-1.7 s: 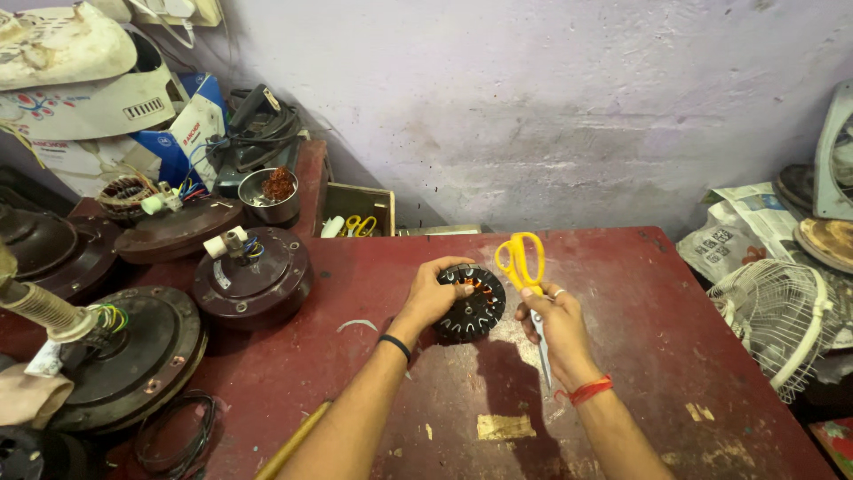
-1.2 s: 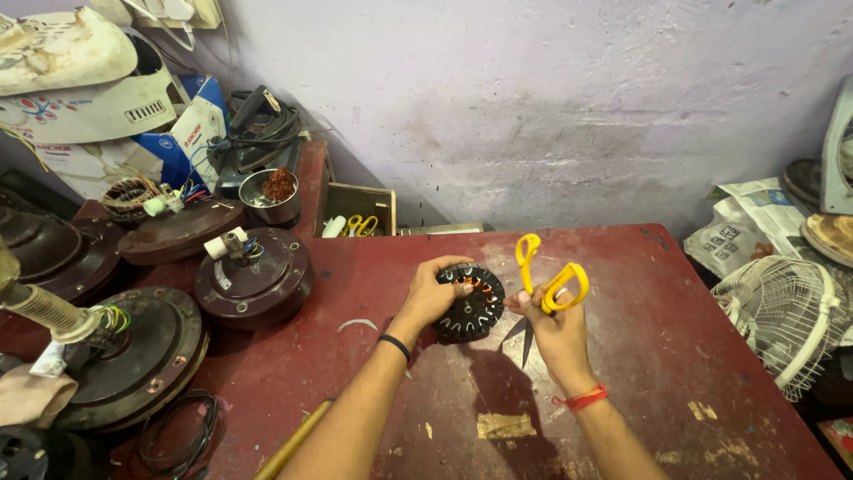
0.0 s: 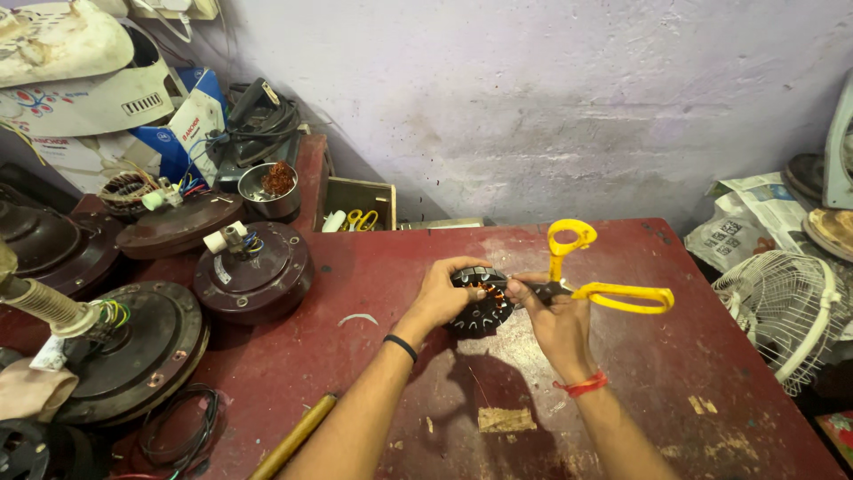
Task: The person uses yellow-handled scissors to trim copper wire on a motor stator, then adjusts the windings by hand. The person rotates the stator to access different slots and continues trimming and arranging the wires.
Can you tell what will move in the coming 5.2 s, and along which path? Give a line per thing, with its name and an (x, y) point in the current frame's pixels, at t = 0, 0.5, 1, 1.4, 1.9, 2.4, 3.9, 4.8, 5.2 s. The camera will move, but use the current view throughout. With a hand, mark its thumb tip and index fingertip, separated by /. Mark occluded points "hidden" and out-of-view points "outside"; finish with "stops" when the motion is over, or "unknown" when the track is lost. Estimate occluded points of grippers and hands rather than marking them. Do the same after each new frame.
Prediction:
yellow-handled scissors: (565, 285) (553, 260) (597, 261) (574, 268) (548, 255) (539, 260) (525, 340) (555, 274) (542, 273)
left hand: (483, 294)/(489, 269) (483, 297)/(490, 270) (484, 296)/(488, 270) (484, 295)/(486, 269) (483, 295)/(483, 268) (471, 287)/(473, 263) (462, 278)/(467, 261) stops
right hand: (513, 285)/(511, 280) (507, 274)/(506, 271) (539, 270)/(528, 271) (513, 273)/(505, 270) (497, 279)/(494, 277) (483, 279)/(485, 274) (467, 296)/(472, 290) (488, 270)/(485, 269) (476, 281)/(471, 279)

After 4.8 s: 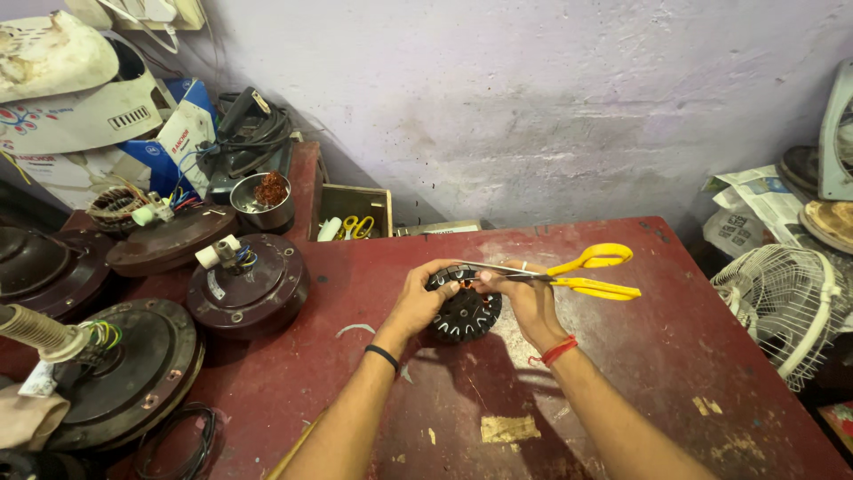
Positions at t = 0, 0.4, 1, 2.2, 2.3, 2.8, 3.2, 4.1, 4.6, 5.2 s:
yellow-handled scissors: (553, 277) (540, 277) (542, 262) (534, 238) (536, 238) (534, 241) (543, 319) (531, 257) (545, 292) (511, 232)
right hand: (485, 275)/(482, 274) (473, 287)/(468, 285) (480, 272)/(475, 273) (477, 266)/(480, 266) (476, 264)/(482, 267) (473, 275)/(476, 276) (478, 300)/(478, 296) (473, 275)/(475, 277) (476, 290)/(476, 286) (471, 275)/(470, 269)

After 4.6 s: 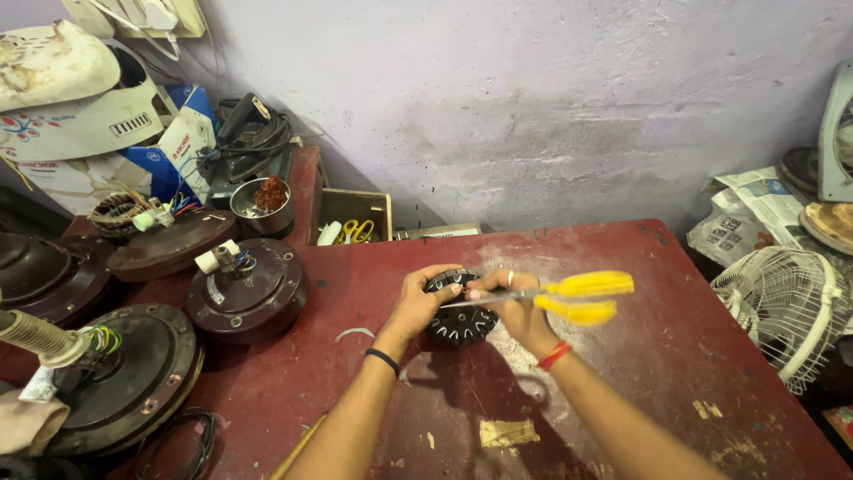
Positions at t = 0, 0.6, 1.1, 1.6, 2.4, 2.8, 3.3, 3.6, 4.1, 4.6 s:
yellow-handled scissors: (541, 295) (507, 235) (516, 263) (609, 296) (577, 355) stops
left hand: (459, 287)/(461, 271) (456, 292)/(466, 270) (464, 294)/(470, 270) (446, 290)/(463, 271) (457, 292)/(457, 277) (459, 289)/(455, 277) (459, 286)/(455, 276) (457, 284)/(454, 278) (458, 288)/(454, 280) (453, 301)/(447, 282)
right hand: (472, 293)/(472, 288) (467, 278)/(467, 272) (468, 290)/(466, 283) (538, 299)/(534, 300) (483, 290)/(482, 276) (473, 287)/(470, 275) (471, 288)/(468, 276) (474, 286)/(469, 276) (474, 284)/(472, 279) (542, 369)/(544, 336)

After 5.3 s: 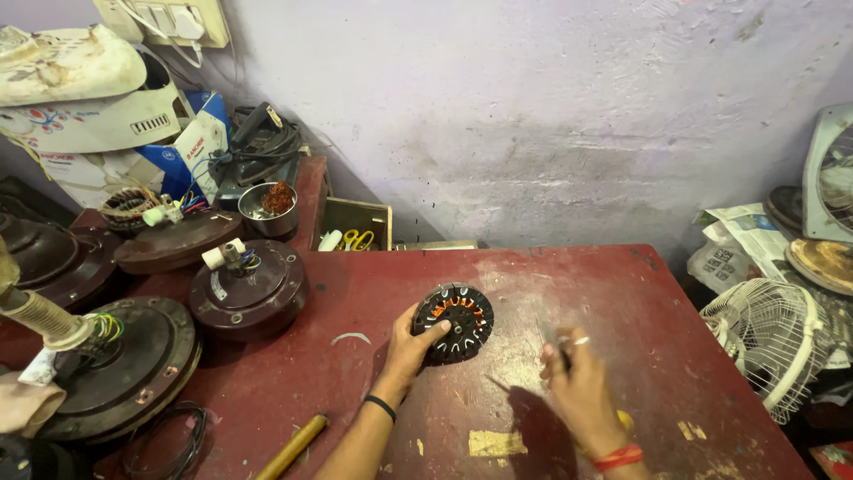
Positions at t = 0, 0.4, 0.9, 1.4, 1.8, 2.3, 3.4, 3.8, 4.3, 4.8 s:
yellow-handled scissors: (578, 380) (571, 342) (554, 321) (500, 256) (469, 238) (454, 257) (504, 363) (467, 416) (566, 348) (560, 313)
left hand: (447, 325)/(443, 306) (444, 325)/(439, 307) (444, 324)/(439, 308) (446, 326)/(439, 310) (446, 326)/(440, 307) (446, 328)/(441, 308) (456, 321)/(456, 297) (433, 313)/(452, 300) (454, 331)/(450, 305) (444, 307)/(435, 293)
right hand: (548, 351)/(549, 333) (583, 300)/(564, 269) (498, 302)/(482, 296) (454, 288)/(459, 282) (443, 285)/(460, 283) (438, 296)/(453, 294) (492, 315)/(490, 302) (448, 364)/(451, 334) (518, 311)/(498, 300) (487, 309)/(483, 307)

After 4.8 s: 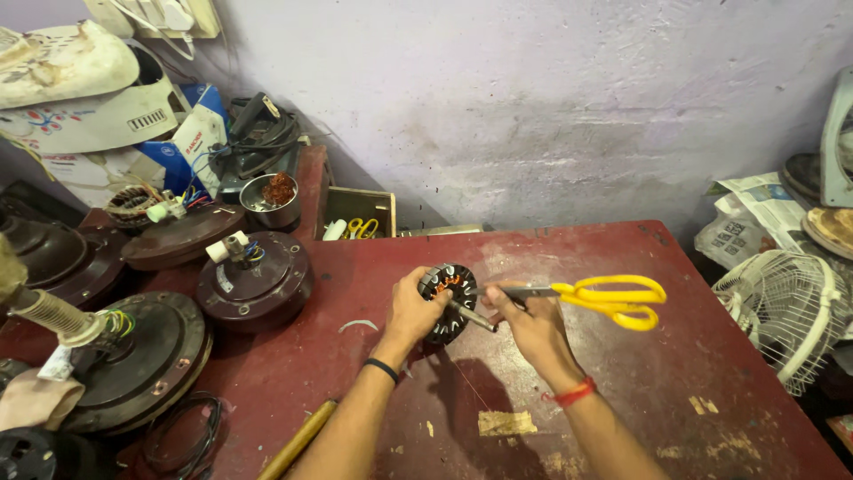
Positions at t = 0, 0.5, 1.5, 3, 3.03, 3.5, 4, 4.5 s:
yellow-handled scissors: (566, 293) (522, 256) (511, 331) (532, 268) (531, 268) (544, 288) (531, 286) (521, 292)
right hand: (492, 293)/(487, 291) (464, 275)/(466, 273) (460, 308)/(455, 295) (472, 277)/(471, 282) (472, 277)/(471, 282) (482, 285)/(481, 286) (475, 286)/(473, 287) (471, 287)/(469, 287)

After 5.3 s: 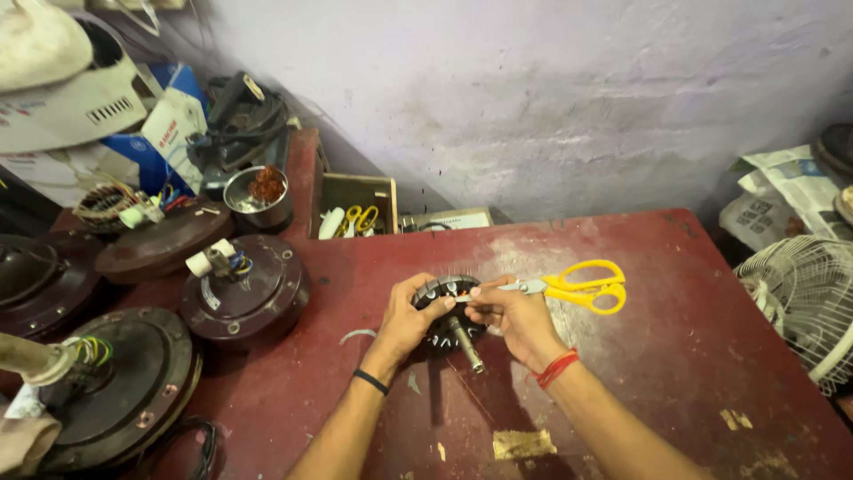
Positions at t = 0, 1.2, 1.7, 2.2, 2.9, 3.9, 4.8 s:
yellow-handled scissors: (544, 285) (587, 377) (578, 370) (570, 347) (578, 359) (584, 342) (552, 337)
black motor stator with copper windings and shaft: (449, 311) (453, 388) (458, 389) (460, 383) (464, 387) (463, 379) (455, 381)
left hand: (452, 300)/(446, 300) (442, 399)/(447, 375) (461, 400)/(448, 377) (465, 398)/(456, 371) (464, 402)/(459, 374) (468, 394)/(453, 370) (467, 395)/(450, 363)
right hand: (480, 293)/(484, 293) (502, 376)/(507, 364) (494, 375)/(502, 366) (494, 360)/(509, 356) (490, 374)/(487, 368) (502, 357)/(503, 357) (475, 380)/(470, 368)

